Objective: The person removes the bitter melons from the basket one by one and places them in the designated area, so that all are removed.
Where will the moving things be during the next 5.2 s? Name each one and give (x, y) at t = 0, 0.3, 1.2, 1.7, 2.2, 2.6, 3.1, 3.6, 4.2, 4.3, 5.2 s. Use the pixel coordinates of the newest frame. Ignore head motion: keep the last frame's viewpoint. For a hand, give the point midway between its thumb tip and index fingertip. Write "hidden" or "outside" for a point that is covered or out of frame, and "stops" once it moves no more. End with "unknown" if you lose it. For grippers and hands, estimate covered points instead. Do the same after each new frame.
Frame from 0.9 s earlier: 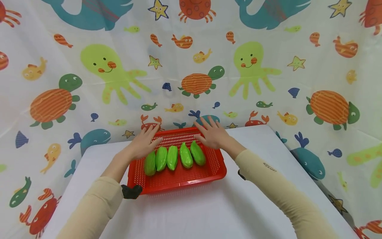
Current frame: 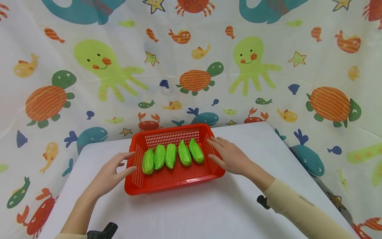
left hand: (132, 161) (128, 169) stops
right hand: (205, 150) (205, 153) (196, 146) (187, 127) (181, 121) (182, 129) (183, 135) (185, 141) (186, 144) (186, 143) (186, 149)

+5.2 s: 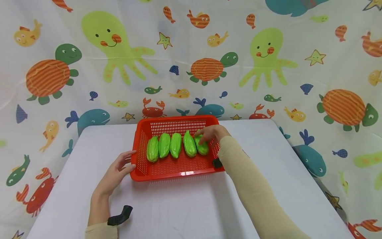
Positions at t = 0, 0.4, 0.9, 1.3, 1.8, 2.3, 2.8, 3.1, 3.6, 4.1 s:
green bitter melon: (202, 144) (201, 145) (202, 142) (202, 139) (202, 129) (213, 118) (228, 122) (233, 128) (234, 136) (233, 140)
right hand: (193, 140) (192, 142) (192, 140) (192, 138) (192, 128) (204, 115) (224, 115) (227, 122) (228, 132) (226, 135)

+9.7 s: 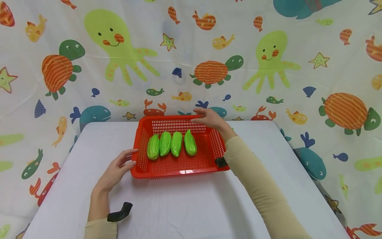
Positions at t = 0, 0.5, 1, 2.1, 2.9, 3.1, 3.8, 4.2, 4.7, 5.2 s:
green bitter melon: (190, 143) (190, 143) (190, 143) (190, 143) (190, 147) (189, 147) (192, 144) (192, 141) (193, 137) (195, 128)
right hand: (188, 116) (186, 124) (186, 133) (183, 138) (180, 141) (181, 142) (182, 141) (181, 137) (183, 134) (186, 123)

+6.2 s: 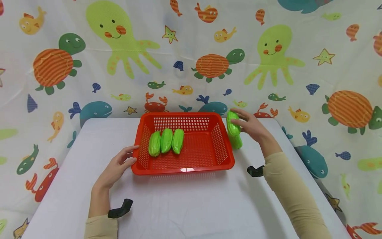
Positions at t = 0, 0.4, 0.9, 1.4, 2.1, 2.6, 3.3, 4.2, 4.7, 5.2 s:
green bitter melon: (233, 124) (242, 128) (246, 135) (249, 139) (247, 138) (245, 138) hidden (244, 137) stops
right hand: (228, 115) (238, 120) (242, 128) (243, 133) unknown

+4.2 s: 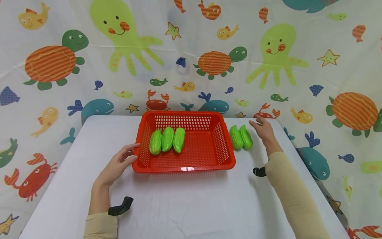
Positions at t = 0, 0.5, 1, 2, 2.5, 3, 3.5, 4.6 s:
right hand: (250, 118) (243, 107) (236, 99) (218, 95) (207, 96) (192, 101) (183, 105) (174, 117)

